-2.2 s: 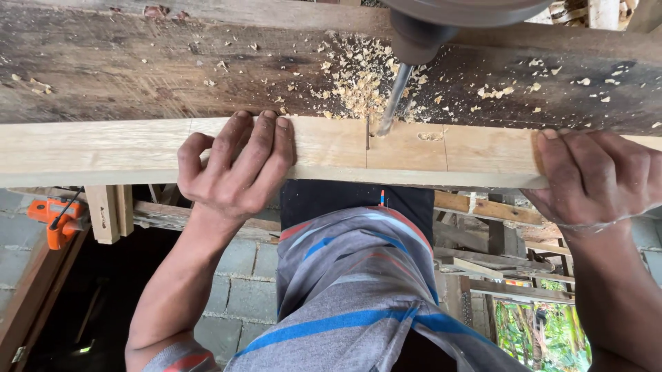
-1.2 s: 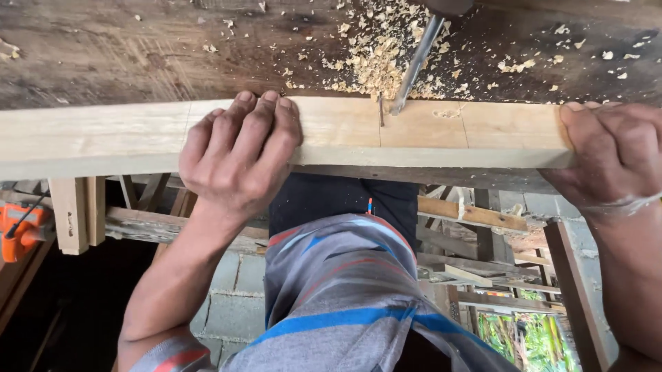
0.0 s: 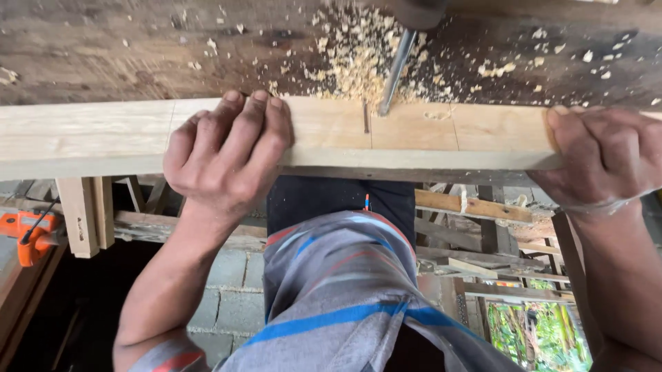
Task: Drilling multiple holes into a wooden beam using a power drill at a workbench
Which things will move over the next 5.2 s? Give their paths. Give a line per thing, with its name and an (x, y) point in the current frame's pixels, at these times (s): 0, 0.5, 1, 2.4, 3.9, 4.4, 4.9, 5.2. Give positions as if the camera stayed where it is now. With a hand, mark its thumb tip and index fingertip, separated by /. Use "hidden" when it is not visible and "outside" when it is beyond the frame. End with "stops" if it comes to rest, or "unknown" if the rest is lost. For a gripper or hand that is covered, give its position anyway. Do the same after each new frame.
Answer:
long pale wooden beam: (326, 130) (327, 131) (325, 134) (304, 151) (300, 151) (304, 150) (307, 160) (301, 172)
left hand: (272, 102)/(278, 115) (276, 99)/(281, 112) (268, 96)/(276, 104) (249, 123)/(259, 132) (236, 133)/(240, 140) (233, 139)/(239, 129) (238, 171)/(244, 152) (229, 170)/(239, 174)
right hand: (516, 153)/(553, 121) (520, 150)/(557, 120) (516, 159)/(548, 118) (489, 158)/(515, 131) (515, 185)/(542, 125) (527, 173)/(548, 121) (526, 187)/(554, 131) (511, 200)/(550, 138)

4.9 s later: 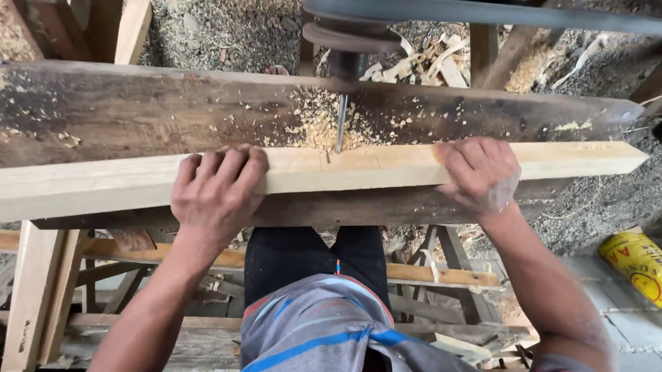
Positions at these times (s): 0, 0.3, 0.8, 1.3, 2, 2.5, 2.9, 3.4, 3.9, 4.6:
long pale wooden beam: (293, 170) (289, 178) (291, 182) (292, 167) (291, 162) (292, 170) (296, 161) (290, 158) (290, 163) (293, 156)
left hand: (250, 165)/(255, 152) (246, 162)/(252, 165) (254, 168)/(258, 174) (253, 143)/(258, 154) (253, 136)/(259, 145) (256, 149)/(263, 153) (260, 132)/(265, 138) (251, 131)/(258, 136) (249, 129)/(257, 138) (252, 129)/(262, 134)
right hand: (440, 184)/(448, 154) (432, 191)/(446, 155) (427, 193)/(438, 155) (426, 188)/(437, 150) (423, 179)/(434, 146) (416, 174)/(430, 150) (419, 176)/(434, 147) (414, 170)/(431, 146) (417, 186)/(434, 147) (411, 181)/(436, 147)

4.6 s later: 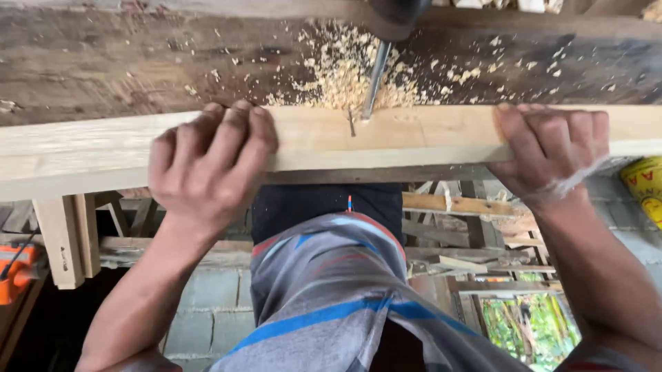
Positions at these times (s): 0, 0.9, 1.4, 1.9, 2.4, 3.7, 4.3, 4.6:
long pale wooden beam: (308, 137) (306, 144) (316, 155) (297, 158) (296, 154) (291, 159) (298, 195) (302, 199)
left hand: (247, 111)/(263, 119) (245, 112)/(259, 124) (259, 130)/(267, 139) (241, 134)/(253, 140) (240, 126)/(250, 139) (242, 137)/(246, 144) (238, 201)/(252, 209) (262, 206)/(260, 204)
right hand: (465, 165)/(508, 115) (477, 169)/(498, 113) (478, 173)/(498, 124) (454, 177)/(479, 127) (466, 177)/(484, 124) (481, 182)/(492, 120) (470, 204)/(505, 146) (472, 194)/(496, 146)

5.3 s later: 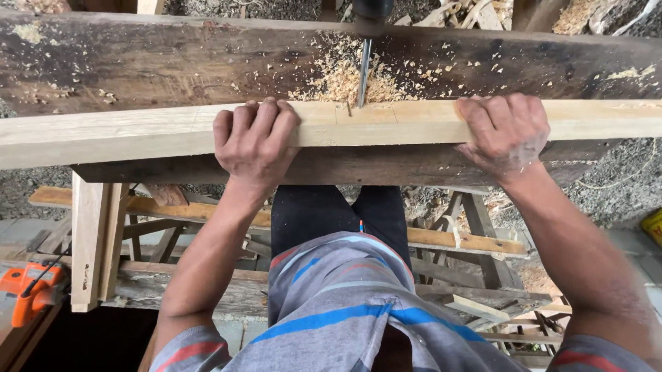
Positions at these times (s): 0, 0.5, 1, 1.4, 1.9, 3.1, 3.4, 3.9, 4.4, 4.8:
long pale wooden beam: (316, 124) (317, 132) (317, 124) (325, 116) (321, 114) (324, 120) (316, 119) (315, 166) (312, 161) (306, 141)
left hand: (275, 98)/(281, 116) (278, 116)/(286, 119) (278, 101)/(286, 110) (286, 87)/(296, 104) (281, 83)/(289, 102) (290, 88)/(296, 103) (276, 93)/(284, 104) (313, 172)/(300, 158) (368, 183)/(373, 167) (278, 132)/(281, 130)
right hand: (453, 120)/(472, 103) (469, 97)/(473, 105) (455, 138)/(474, 104) (462, 140)/(478, 101) (453, 145)/(465, 101) (464, 145)/(478, 102) (452, 143)/(465, 101) (418, 175)/(435, 137) (422, 180)/(437, 137) (432, 142)/(436, 122)

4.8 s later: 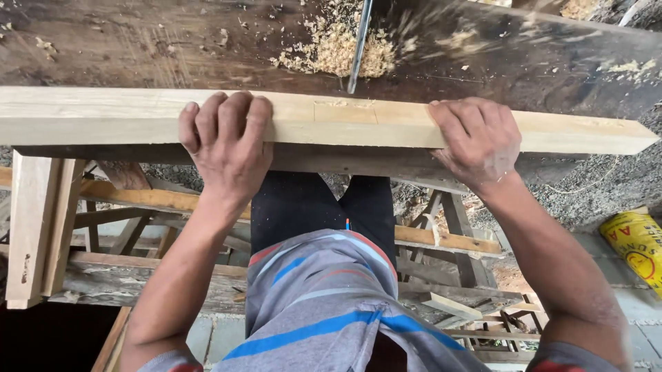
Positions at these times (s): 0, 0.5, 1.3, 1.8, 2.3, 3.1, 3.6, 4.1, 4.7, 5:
long pale wooden beam: (294, 119) (293, 105) (295, 87) (295, 83) (297, 88) (300, 90) (299, 97) (308, 82) (301, 83) (296, 98)
left hand: (261, 105)/(266, 102) (256, 90)/(261, 89) (237, 80)/(262, 72) (255, 62)/(261, 63) (240, 72)/(264, 68) (250, 76)/(271, 71) (252, 88)/(271, 79) (257, 65)/(279, 61) (249, 65)/(267, 60) (252, 83)/(266, 79)
right hand: (431, 129)/(436, 108) (431, 116)/(438, 95) (458, 86)/(443, 76) (436, 100)/(445, 72) (442, 110)/(452, 73) (455, 74)/(446, 79) (454, 71)/(448, 77) (463, 75)/(453, 75) (447, 83)/(447, 72) (452, 77)/(441, 79)

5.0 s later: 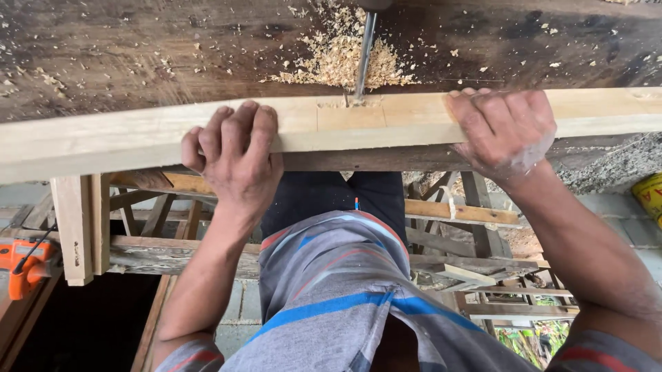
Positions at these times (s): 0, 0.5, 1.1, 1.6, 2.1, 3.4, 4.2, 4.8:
long pale wooden beam: (297, 125) (292, 117) (290, 123) (297, 112) (289, 108) (315, 112) (331, 108) (287, 108)
left hand: (250, 115)/(264, 109) (234, 110)/(260, 101) (239, 122)/(261, 108) (236, 97)/(259, 93) (247, 89)/(254, 80) (289, 86)/(289, 92) (309, 85)/(316, 88) (243, 74)/(254, 82)
right hand: (465, 89)/(453, 90) (455, 103)/(450, 91) (461, 87)/(450, 90) (460, 105)/(456, 87) (435, 130)/(450, 83) (479, 86)/(468, 86) (484, 113)/(496, 89) (437, 102)/(440, 80)

